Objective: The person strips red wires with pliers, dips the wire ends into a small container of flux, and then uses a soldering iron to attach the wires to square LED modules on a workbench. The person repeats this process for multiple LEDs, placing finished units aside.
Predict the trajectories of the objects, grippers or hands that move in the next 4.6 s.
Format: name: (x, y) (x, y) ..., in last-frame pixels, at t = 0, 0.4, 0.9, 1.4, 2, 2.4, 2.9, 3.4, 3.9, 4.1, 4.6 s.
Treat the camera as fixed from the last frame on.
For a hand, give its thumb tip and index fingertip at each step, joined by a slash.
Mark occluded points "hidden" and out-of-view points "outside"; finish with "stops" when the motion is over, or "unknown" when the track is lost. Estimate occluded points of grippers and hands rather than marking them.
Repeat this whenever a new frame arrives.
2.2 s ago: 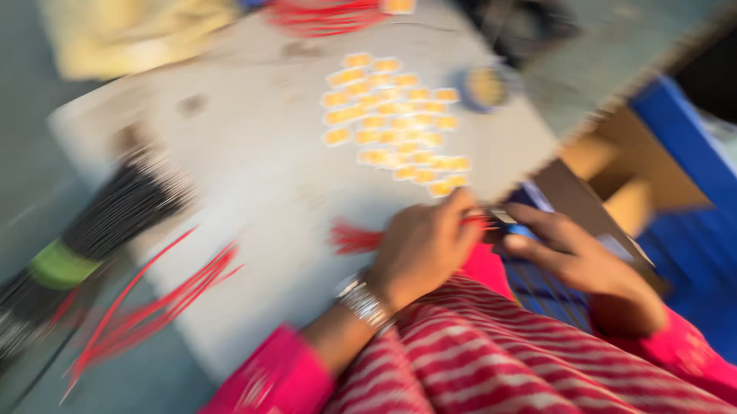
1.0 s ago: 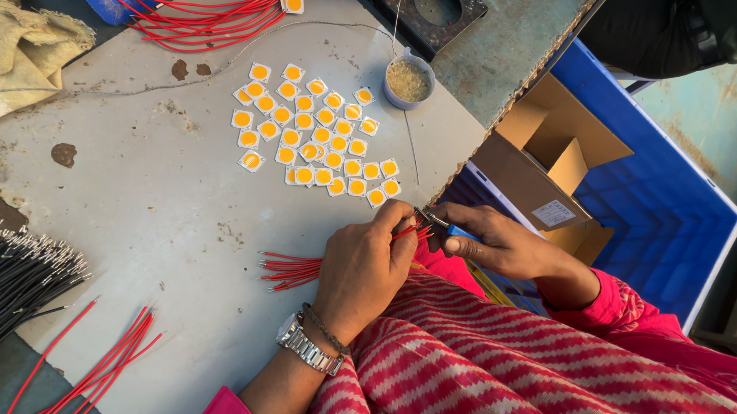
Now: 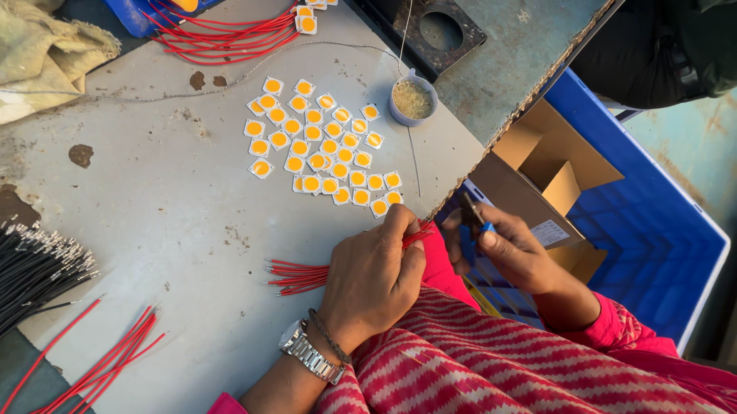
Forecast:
bundle of red wires: (351, 265) (351, 258) (352, 258) (351, 259) (350, 258) (350, 257) (350, 257) (349, 263) (338, 266) (336, 264) (344, 255)
blue-handled cutting pliers: (477, 224) (463, 244) (461, 242) (459, 240) (460, 238) (458, 237) (457, 235) (462, 226) (471, 215) (470, 191) (460, 132)
left hand: (419, 238)/(409, 231) (422, 226)/(413, 228) (422, 227)/(418, 225) (420, 226)/(417, 227) (419, 227)/(419, 228) (418, 226)/(418, 226) (417, 225)/(418, 225) (410, 229)/(410, 229) (393, 234)/(395, 227) (390, 231)/(394, 225) (401, 222)/(401, 213)
right hand: (487, 237)/(449, 228) (467, 261)/(438, 252) (462, 256)/(434, 247) (458, 255)/(435, 247) (457, 251)/(433, 242) (456, 249)/(434, 241) (454, 249)/(435, 240) (463, 236)/(434, 228) (476, 227)/(439, 206) (472, 204)/(450, 173) (444, 146)/(454, 109)

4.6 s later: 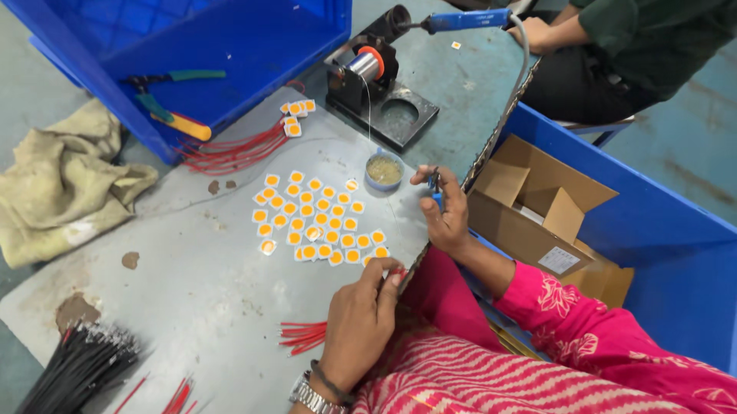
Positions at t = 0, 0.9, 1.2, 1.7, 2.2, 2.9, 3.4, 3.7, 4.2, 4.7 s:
bundle of red wires: (349, 315) (128, 340) outside (70, 353) (236, 320) (253, 313) (260, 322) (256, 324) (256, 327) (254, 332)
blue-handled cutting pliers: (435, 187) (378, 174) (205, 250) (176, 271) stops
left hand: (395, 276)/(395, 268) (145, 300)/(148, 298) outside (108, 281)/(97, 275) (265, 273)/(267, 275) (281, 276)/(285, 277) (285, 278)/(291, 272) (286, 282)/(292, 274) (286, 283)/(287, 279) (287, 295)/(285, 285)
right hand: (423, 201)/(426, 168) (372, 196)/(350, 151) (227, 265)/(180, 250) (199, 278)/(150, 253) (281, 264)/(258, 257) (297, 256)/(281, 245) (291, 264)/(278, 233) (291, 266)/(279, 247) (294, 257)/(280, 248) (290, 280)/(276, 265)

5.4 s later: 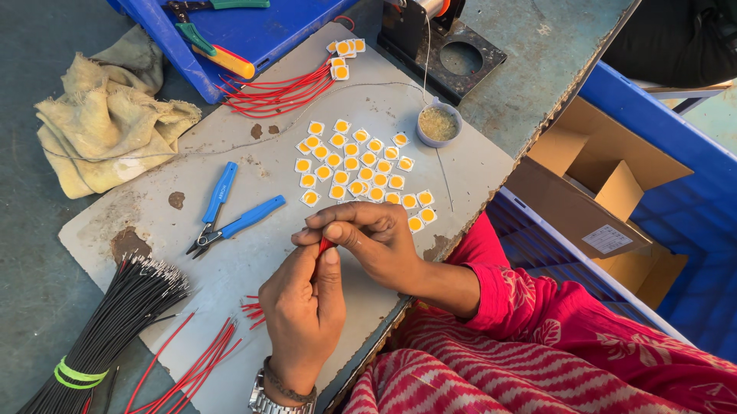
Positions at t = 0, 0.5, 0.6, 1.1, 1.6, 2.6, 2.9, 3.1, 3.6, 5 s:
bundle of red wires: (297, 278) (268, 277) (272, 278) (277, 276) (280, 287) (311, 278) (316, 269) (317, 269) (321, 275) (324, 282)
left hand: (328, 249)/(321, 233) (289, 242)/(295, 242) (295, 243)/(299, 245) (305, 244)/(304, 246) (303, 257)/(303, 249) (341, 255)/(344, 237) (347, 245)/(354, 236) (348, 245)/(354, 237) (356, 248)/(357, 254) (358, 251)/(364, 259)
right hand: (331, 229)/(314, 222) outside/(508, 286) outside/(515, 304) outside/(550, 359) (407, 312)/(367, 224) (349, 244)/(336, 205) (355, 233)/(345, 191) (354, 234)/(344, 197) (357, 229)/(346, 211) (376, 239)/(371, 237)

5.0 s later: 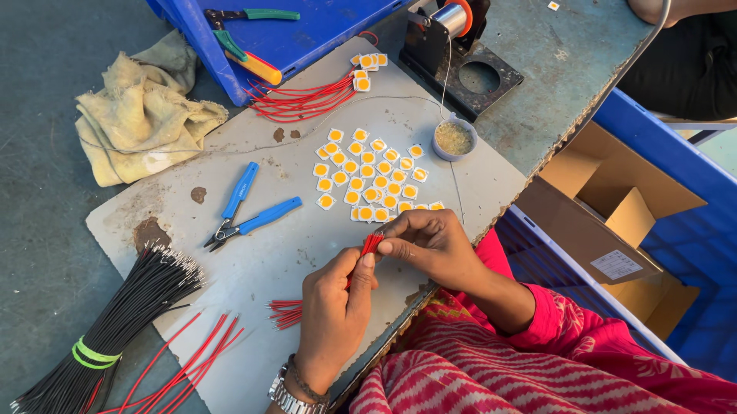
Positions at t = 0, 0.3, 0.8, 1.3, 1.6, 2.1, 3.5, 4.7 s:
bundle of red wires: (334, 285) (333, 284) (309, 283) (317, 290) (326, 289) (328, 286) (327, 289) (319, 293)
small blue flux cup: (454, 139) (454, 139) (454, 139) (475, 129) (426, 192) (389, 229) (386, 233) (377, 246)
left hand: (370, 257)/(374, 265) (368, 255)/(371, 265) (338, 258)/(340, 262) (341, 265)/(340, 274) (358, 266)/(346, 288) stops
right hand: (387, 246)/(382, 244) (384, 245)/(379, 243) (445, 171)/(487, 95) (446, 158)/(495, 93) (415, 221)/(468, 150) (394, 251)/(433, 197) (391, 242)/(434, 214) (380, 264)/(435, 234)

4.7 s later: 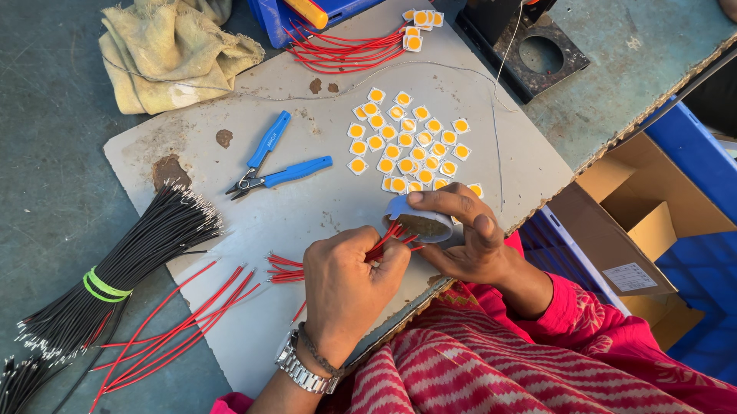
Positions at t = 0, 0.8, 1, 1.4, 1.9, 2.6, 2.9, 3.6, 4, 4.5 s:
small blue flux cup: (419, 222) (423, 206) (422, 207) (421, 206) (422, 206) (416, 211) (412, 218) (405, 220) (408, 213) (423, 207)
left hand: (392, 239)/(372, 264) (392, 239)/(372, 262) (390, 238)/(369, 263) (390, 235)/(368, 262) (392, 247)/(371, 261) (392, 243)/(367, 261) (394, 242)/(367, 262) (399, 243)/(372, 258) (393, 243)/(373, 257) (379, 233)/(356, 253)
right hand: (405, 242)/(485, 220) (412, 227)/(486, 194) (412, 229)/(484, 194) (414, 230)/(488, 184) (414, 229)/(488, 178) (410, 234)/(483, 188) (401, 242)/(479, 198) (401, 246)/(469, 199) (398, 242)/(469, 192) (411, 232)/(503, 167)

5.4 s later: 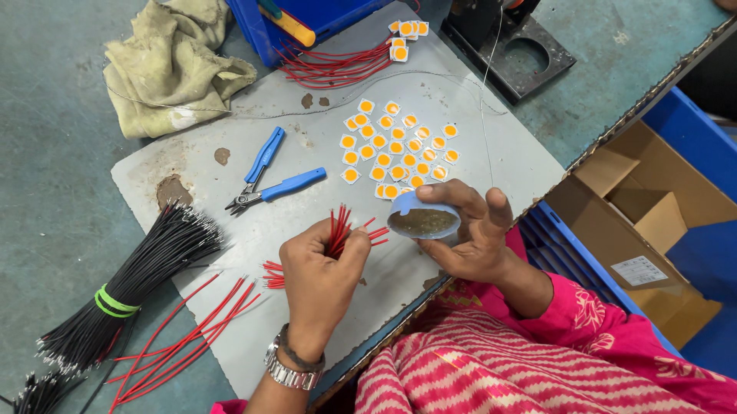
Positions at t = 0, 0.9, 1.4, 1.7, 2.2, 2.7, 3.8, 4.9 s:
bundle of red wires: (319, 252) (292, 246) (326, 254) (328, 253) (329, 249) (333, 247) (336, 254) (327, 250)
small blue flux cup: (424, 219) (386, 211) (409, 202) (410, 203) (414, 200) (412, 205) (404, 219) (408, 209)
left hand: (361, 229)/(352, 257) (319, 218)/(311, 226) (364, 234)/(345, 253) (373, 227)/(350, 254) (374, 227)/(354, 244) (376, 229)/(357, 248) (379, 240)/(362, 255) (366, 233)/(357, 248)
right hand: (416, 237)/(495, 190) (372, 241)/(431, 169) (400, 231)/(460, 154) (404, 233)/(467, 155) (404, 229)/(470, 151) (407, 233)/(469, 168) (397, 238)/(457, 212) (403, 229)/(473, 186)

